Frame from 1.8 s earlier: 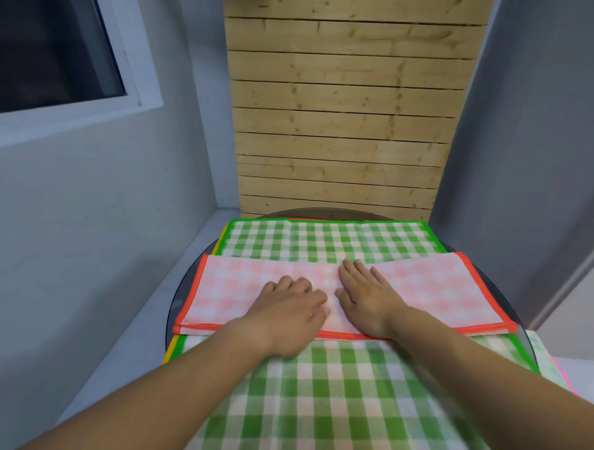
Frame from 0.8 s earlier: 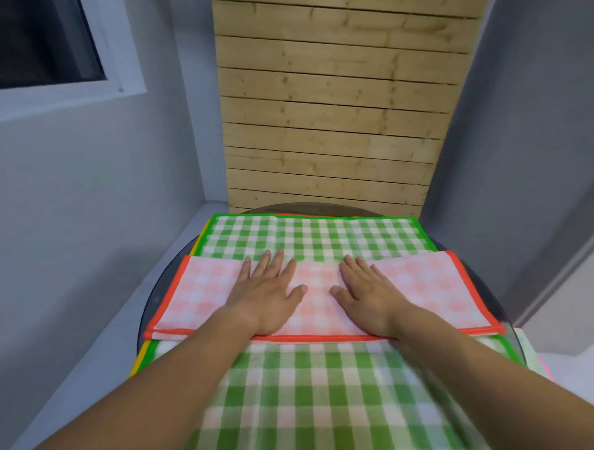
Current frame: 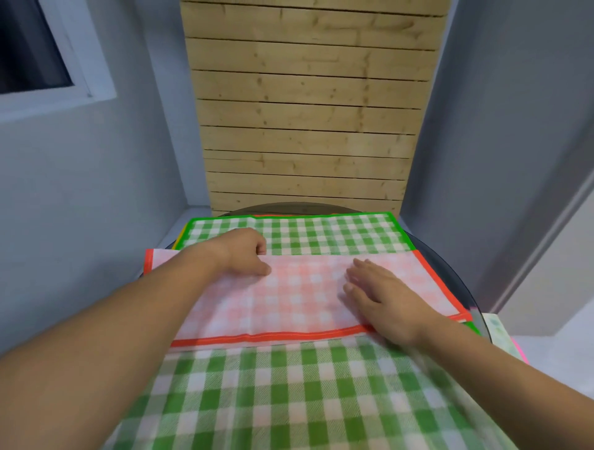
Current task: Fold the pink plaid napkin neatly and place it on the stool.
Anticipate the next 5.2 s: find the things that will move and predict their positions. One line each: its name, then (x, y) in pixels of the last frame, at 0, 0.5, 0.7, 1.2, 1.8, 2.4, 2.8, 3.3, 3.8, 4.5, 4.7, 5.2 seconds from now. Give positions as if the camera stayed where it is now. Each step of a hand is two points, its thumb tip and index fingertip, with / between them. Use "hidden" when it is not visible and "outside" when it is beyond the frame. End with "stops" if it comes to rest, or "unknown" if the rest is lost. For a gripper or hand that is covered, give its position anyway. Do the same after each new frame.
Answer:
pink plaid napkin: (306, 297) (303, 330) (309, 345) (309, 359) (307, 364) (305, 336) (319, 292) (306, 285) (307, 284) (313, 313) stops
left hand: (267, 270)/(253, 263) (278, 320)/(278, 325) (276, 359)/(255, 315) outside outside outside/(281, 430) (269, 305)/(282, 296) (267, 289)/(266, 289) (271, 317)/(268, 312) (309, 379)/(281, 348) (318, 378)/(280, 340) (279, 388)/(275, 349)
right hand: (351, 283)/(353, 280) (334, 339)/(341, 358) (341, 390)/(337, 379) outside outside (356, 436)/(363, 444) (366, 257)/(362, 273) (341, 316)/(346, 277) (354, 309)/(344, 301) (324, 376)/(355, 334) (317, 378)/(358, 336) (374, 377)/(362, 345)

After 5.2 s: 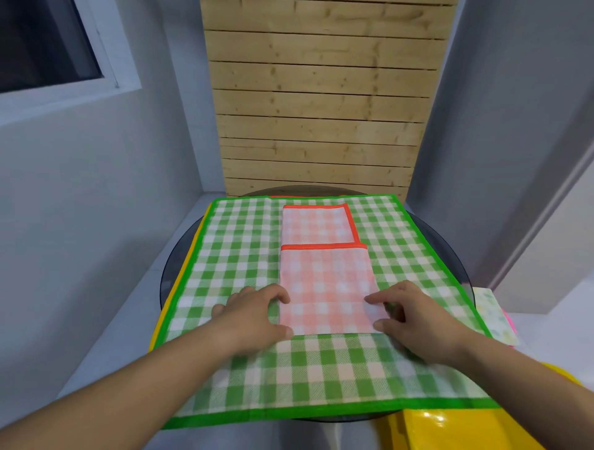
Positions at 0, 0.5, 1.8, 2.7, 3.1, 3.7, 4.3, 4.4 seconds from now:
pink plaid napkin: (323, 274) (323, 270) (330, 255) (323, 275) stops
left hand: (295, 325)/(292, 298) (300, 332)/(297, 312) (287, 244)/(276, 240) (302, 305)/(287, 275) (316, 300)/(288, 284) (306, 308)/(299, 273) (290, 277)/(281, 258) (288, 269)/(272, 259)
right hand: (373, 320)/(364, 296) (362, 337)/(365, 323) (365, 282)/(359, 275) (347, 309)/(353, 279) (329, 303)/(352, 280) (351, 305)/(355, 279) (370, 280)/(367, 270) (370, 268)/(371, 261)

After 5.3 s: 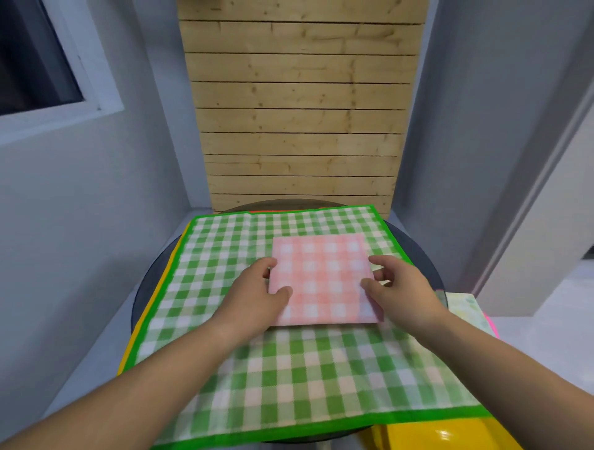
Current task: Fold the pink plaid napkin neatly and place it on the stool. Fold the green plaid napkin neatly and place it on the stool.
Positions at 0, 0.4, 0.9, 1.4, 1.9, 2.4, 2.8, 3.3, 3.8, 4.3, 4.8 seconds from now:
pink plaid napkin: (322, 279) (491, 280) (552, 334) (462, 310) (455, 316) (467, 309) stops
green plaid napkin: (297, 334) (297, 334) (297, 334) (297, 334) (297, 334) (297, 334) (297, 334) (297, 334) (283, 304) (280, 302) (268, 277)
left hand: (290, 285)/(281, 258) (459, 293)/(448, 262) (543, 354)/(509, 316) (455, 321)/(437, 302) (449, 327)/(428, 308) (515, 334)/(481, 307) (533, 314)/(516, 293) (274, 415)/(270, 387) (267, 449)/(265, 401) (263, 423)/(255, 408) (252, 307)/(242, 315)
right hand: (364, 276)/(364, 257) (553, 283)/(540, 266) outside/(586, 321) (495, 308)/(484, 304) (480, 316)/(477, 314) (536, 309)/(528, 306) (566, 290)/(550, 304) (318, 410)/(320, 388) (304, 444)/(310, 409) (303, 408)/(312, 412) (318, 300)/(328, 306)

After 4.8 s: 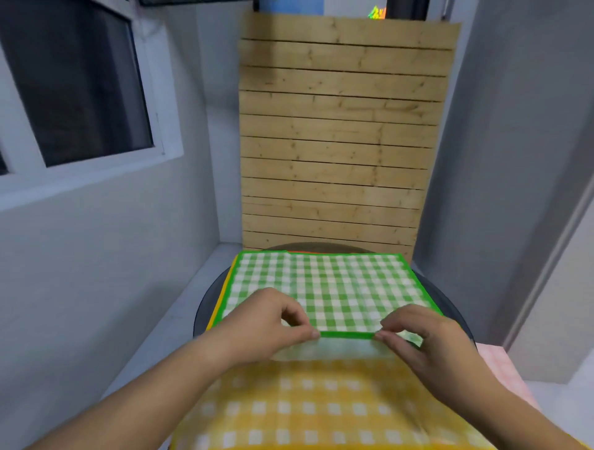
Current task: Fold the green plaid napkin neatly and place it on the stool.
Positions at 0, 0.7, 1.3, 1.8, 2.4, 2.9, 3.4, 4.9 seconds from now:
green plaid napkin: (325, 311) (341, 317) (328, 308) (323, 312) (323, 310) (321, 311) (321, 310) (331, 304)
left hand: (320, 333)/(310, 340) (310, 272)/(300, 275) (302, 273)/(298, 278) (300, 278)/(299, 279) (344, 309)/(333, 291) (334, 304)/(322, 284) (337, 319)/(325, 299) (322, 311)/(311, 286)
right hand: (376, 333)/(382, 340) (373, 266)/(390, 266) (407, 277)/(402, 277) (409, 298)/(417, 314) (425, 295)/(436, 307) (434, 307)/(421, 306) (432, 306)/(422, 304) (333, 326)/(345, 305)

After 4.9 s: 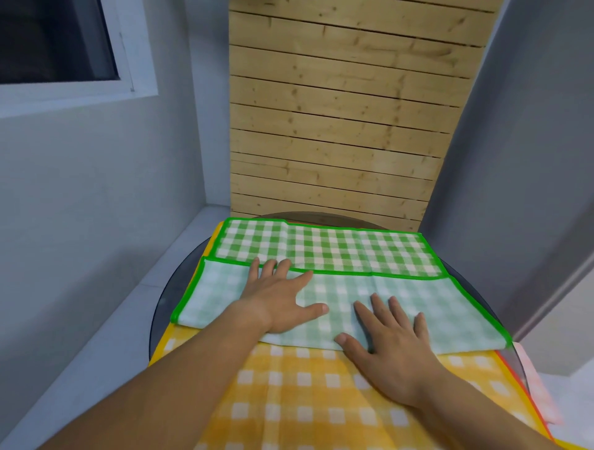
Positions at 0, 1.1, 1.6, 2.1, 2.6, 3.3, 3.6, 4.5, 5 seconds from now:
green plaid napkin: (329, 283) (329, 293) (336, 292) (333, 286) (337, 287) (326, 284) (337, 279) (342, 307) (336, 306)
left hand: (326, 304)/(311, 268) (247, 325)/(251, 293) (224, 326)/(254, 273) (329, 314)/(324, 283) (336, 289)/(326, 281) (341, 288)/(332, 265) (341, 287)/(332, 264) (368, 350)/(361, 307) (354, 345)/(353, 311)
right hand: (341, 332)/(356, 297) (336, 339)/(351, 296) (337, 336)/(352, 295) (400, 333)/(406, 297) (430, 272)/(430, 273) (421, 215)/(424, 208) (439, 216)/(442, 227) (496, 364)/(497, 367) (494, 360)/(493, 364)

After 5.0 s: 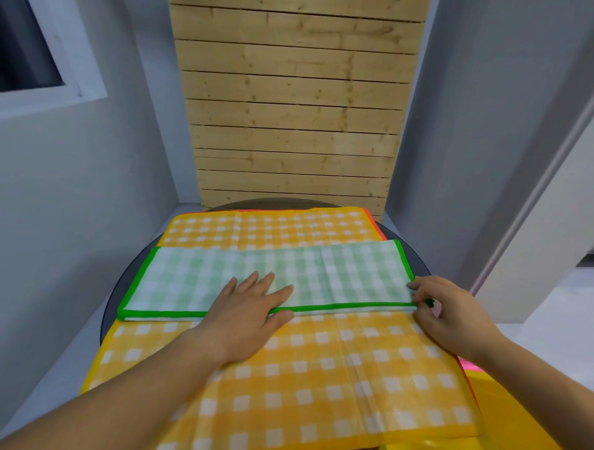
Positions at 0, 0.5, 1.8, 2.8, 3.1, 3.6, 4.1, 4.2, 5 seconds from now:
green plaid napkin: (277, 278) (282, 279) (279, 282) (277, 286) (280, 285) (275, 315) (277, 323) (275, 329) (271, 335)
left hand: (290, 310)/(294, 282) (292, 312)/(296, 285) (272, 276)/(269, 251) (244, 254)/(242, 249) (248, 256)/(240, 255) (244, 293)/(236, 298) (261, 389)/(266, 372) (264, 437)/(264, 408) outside
right hand: (418, 309)/(414, 311) (307, 286)/(301, 263) (297, 273)/(297, 256) (347, 251)/(357, 233) (312, 283)/(313, 274) (294, 324)/(300, 334) (298, 382)/(298, 336) (290, 411)/(296, 375) outside

